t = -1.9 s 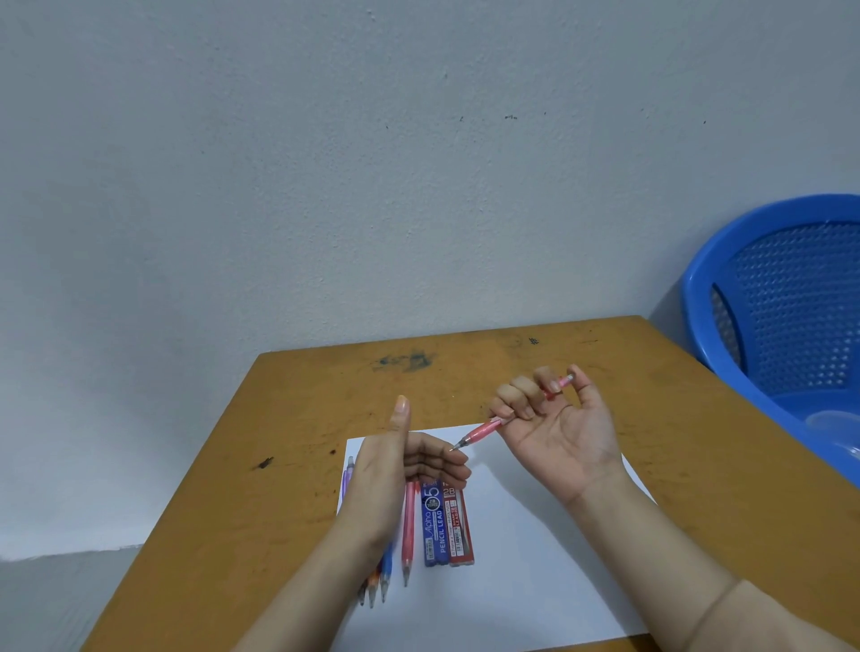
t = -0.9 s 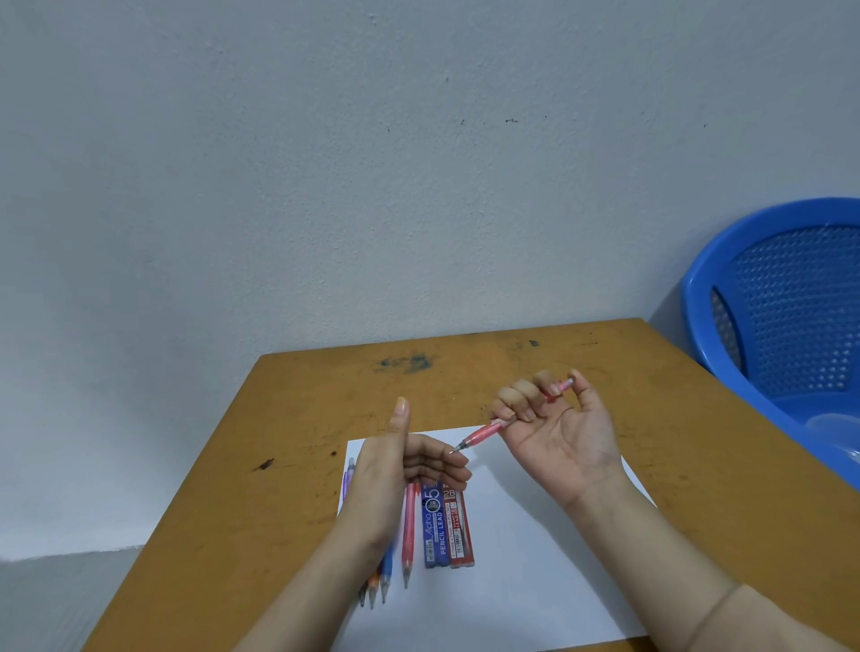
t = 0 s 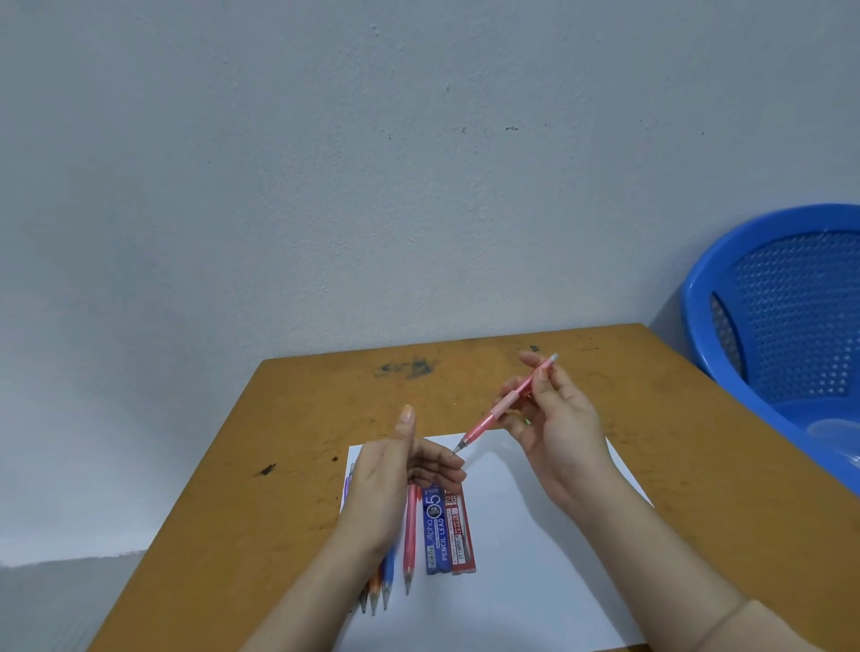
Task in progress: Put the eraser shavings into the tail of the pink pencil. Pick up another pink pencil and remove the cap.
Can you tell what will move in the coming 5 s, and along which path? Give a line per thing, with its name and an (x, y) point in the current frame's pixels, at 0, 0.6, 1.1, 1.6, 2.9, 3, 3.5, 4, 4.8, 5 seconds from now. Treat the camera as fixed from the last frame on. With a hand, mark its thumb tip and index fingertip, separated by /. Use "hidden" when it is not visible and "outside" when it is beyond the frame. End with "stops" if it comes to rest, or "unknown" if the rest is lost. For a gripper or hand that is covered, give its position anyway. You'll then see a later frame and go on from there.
pink mechanical pencil with pale clip: (507, 402) (533, 390) (540, 435) (538, 458) (519, 459) stops
pink mechanical pencil: (410, 531) (410, 531) (410, 531) (410, 531) (410, 531) (410, 531) (410, 531) (416, 524) (466, 412) (467, 410)
small clear pencil cap: hidden (415, 454) (415, 454) (415, 454) hidden hidden hidden (420, 443) (512, 349) (510, 355)
left hand: (409, 411)/(459, 465) (375, 420)/(371, 419) (354, 434)/(334, 408) (351, 436)/(335, 412) (350, 435)/(334, 411) (350, 435)/(334, 411) (349, 434)/(334, 411) (351, 436)/(334, 412) (391, 407)/(387, 385) (436, 429)/(437, 406)
right hand: (534, 366)/(516, 355) (536, 370)/(558, 322) (532, 401)/(524, 398) (526, 421)/(518, 394) (403, 482)/(400, 443) (400, 487)/(404, 434) (393, 492)/(411, 433) (403, 497)/(415, 440) (473, 395)/(506, 342) (468, 396)/(503, 347)

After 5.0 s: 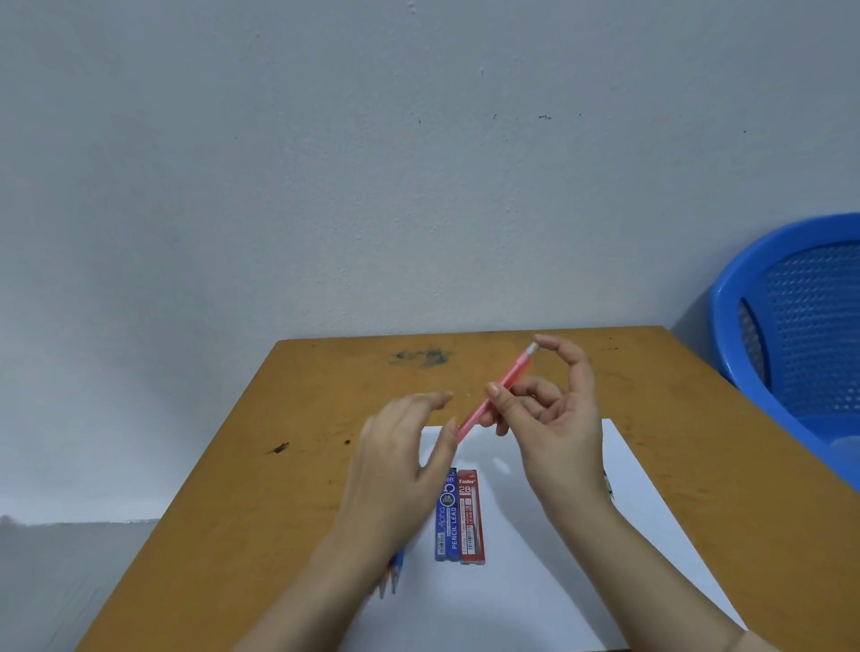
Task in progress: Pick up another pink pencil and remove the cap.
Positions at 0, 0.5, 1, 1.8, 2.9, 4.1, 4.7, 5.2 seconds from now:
pink mechanical pencil: (492, 399) (476, 404) (458, 394) (459, 393) (427, 380) (431, 390) (438, 400) (424, 390)
small clear pencil cap: (532, 348) (529, 358) (515, 373) (516, 375) (456, 453) stops
tiny white pencil eraser: hidden hidden hidden hidden (479, 353) (486, 369) (493, 390) (502, 388)
left hand: (455, 418)/(456, 395) (463, 426)/(458, 411) (433, 411)/(434, 396) (429, 408)/(431, 392) (407, 403)/(404, 385) (408, 406)/(408, 390) (409, 411)/(409, 396) (399, 407)/(398, 391)
right hand: (489, 387)/(528, 339) (488, 382)/(526, 350) (506, 376)/(503, 363) (512, 375)/(503, 369) (458, 441)/(456, 447) (494, 397)/(493, 382) (497, 388)/(493, 382) (506, 385)/(501, 381)

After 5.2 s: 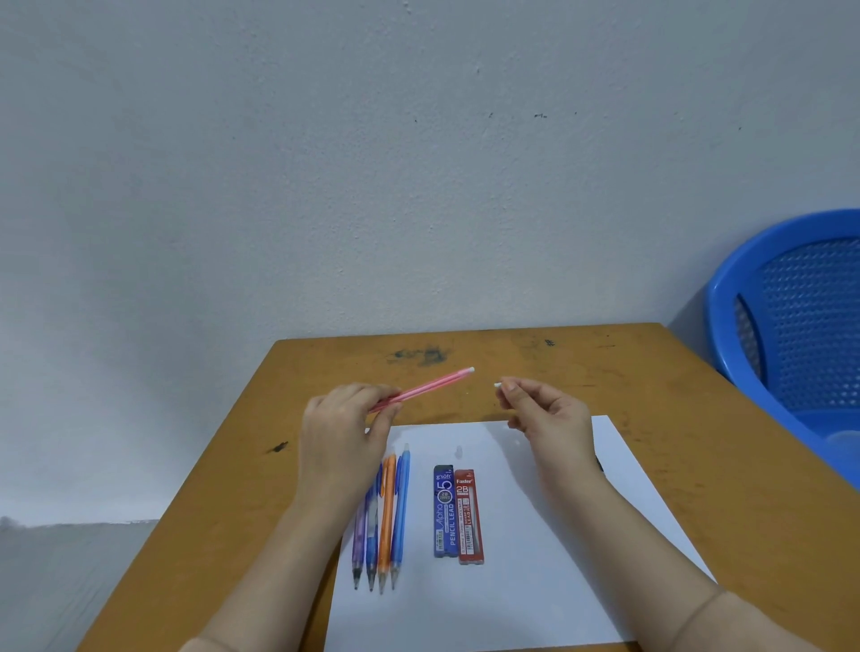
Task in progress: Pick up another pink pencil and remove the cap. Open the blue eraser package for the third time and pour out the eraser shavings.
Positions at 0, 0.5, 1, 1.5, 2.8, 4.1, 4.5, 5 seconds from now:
pink mechanical pencil: (422, 389) (418, 385) (420, 386) (442, 388) (493, 464) (485, 512) stops
tiny white pencil eraser: (499, 386) (464, 452) stops
left hand: (398, 405)/(396, 390) (395, 401)/(394, 387) (398, 402)/(396, 388) (428, 402)/(424, 392) (358, 400)/(345, 384) (347, 413)/(321, 390) stops
right hand: (504, 383)/(498, 379) (465, 441)/(467, 450) (465, 435)/(462, 439) (491, 389)/(490, 359) (498, 427)/(496, 395) (484, 461)/(476, 442) (477, 435)/(471, 418) (429, 531)/(421, 468)

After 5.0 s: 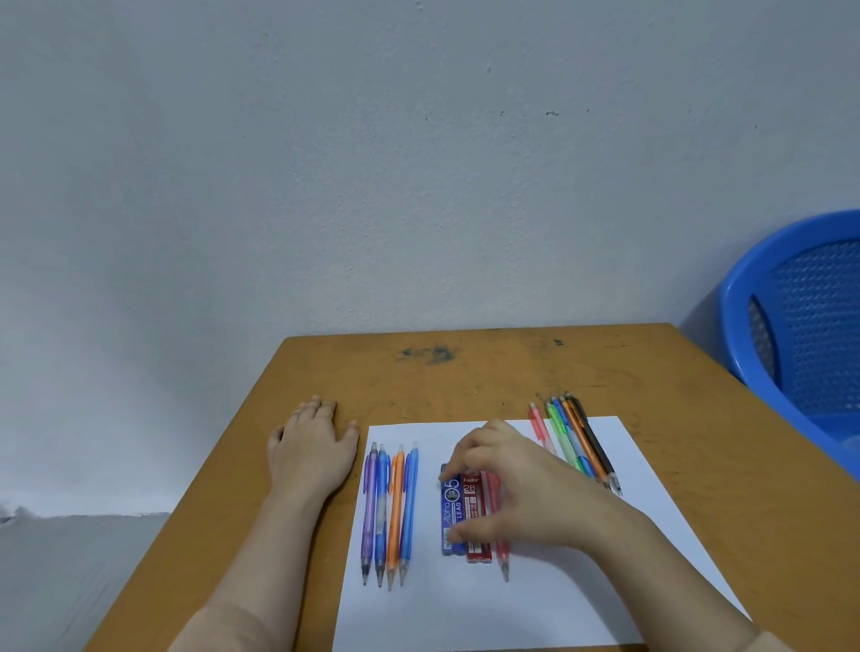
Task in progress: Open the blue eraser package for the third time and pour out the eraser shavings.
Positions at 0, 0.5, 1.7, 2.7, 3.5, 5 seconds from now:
blue pencil lead case: (453, 509) (451, 511) (463, 426) (456, 412) (457, 425) (500, 395)
left hand: (354, 412)/(330, 388) (355, 411)/(329, 389) (459, 419)/(458, 378) (455, 412)/(467, 391) (447, 424)/(461, 409) (398, 372)/(443, 387)
right hand: (438, 529)/(429, 466) (437, 554)/(428, 478) (445, 466)/(458, 400) (497, 394)/(481, 370) (497, 403)/(479, 391) (490, 401)/(476, 375)

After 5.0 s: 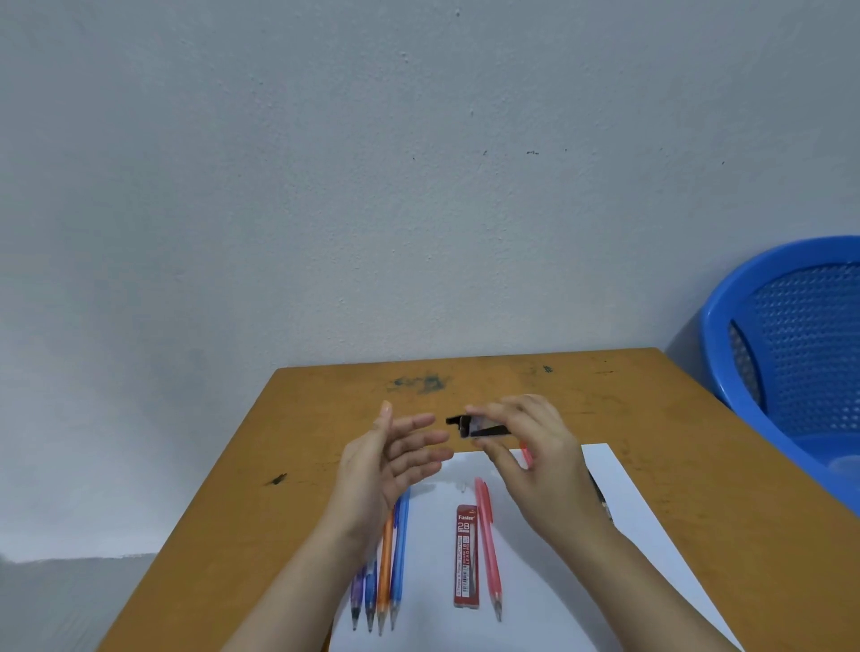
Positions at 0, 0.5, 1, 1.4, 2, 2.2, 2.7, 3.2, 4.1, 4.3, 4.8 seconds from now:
blue pencil lead case: (489, 426) (473, 440) (471, 437) (471, 439) (470, 438) (469, 438) (479, 424) (479, 424) (507, 417) (510, 413) (517, 414)
left hand: (388, 406)/(433, 419) (386, 404)/(442, 427) (382, 403)/(438, 428) (382, 404)/(436, 429) (380, 403)/(435, 430) (379, 403)/(435, 428) (427, 431)/(430, 423) (432, 446)/(437, 438) (402, 437)/(404, 428) stops
right hand: (479, 433)/(464, 407) (497, 442)/(467, 412) (499, 449)/(463, 401) (503, 445)/(465, 418) (501, 442)/(464, 423) (500, 438)/(464, 420) (503, 427)/(476, 408) (505, 425)/(476, 409) (530, 436)/(495, 397) (525, 432)/(494, 393) (508, 428)/(500, 372)

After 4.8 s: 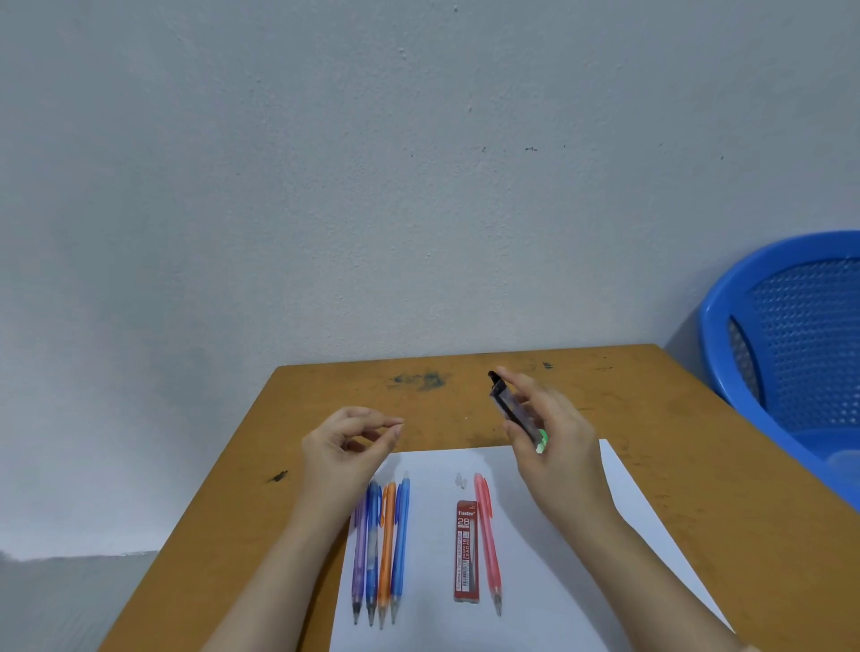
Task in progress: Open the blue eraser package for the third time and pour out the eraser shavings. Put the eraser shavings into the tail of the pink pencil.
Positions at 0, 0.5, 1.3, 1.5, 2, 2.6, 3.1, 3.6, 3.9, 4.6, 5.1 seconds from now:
pink mechanical pencil: (489, 542) (489, 542) (489, 542) (489, 542) (489, 542) (489, 542) (488, 544) (517, 541) (516, 487) (540, 434) (540, 435)
blue pencil lead case: (516, 410) (502, 421) (463, 481) (449, 517) (438, 541) (442, 551) stops
right hand: (507, 424)/(499, 369) (491, 428)/(494, 371) (453, 466)/(446, 424) (438, 500)/(427, 458) (417, 511)/(414, 458) (419, 518)/(417, 471) (473, 474)/(472, 446) (488, 488)/(473, 451) (490, 451)/(467, 410) (504, 422)/(480, 409) (502, 427)/(476, 419)

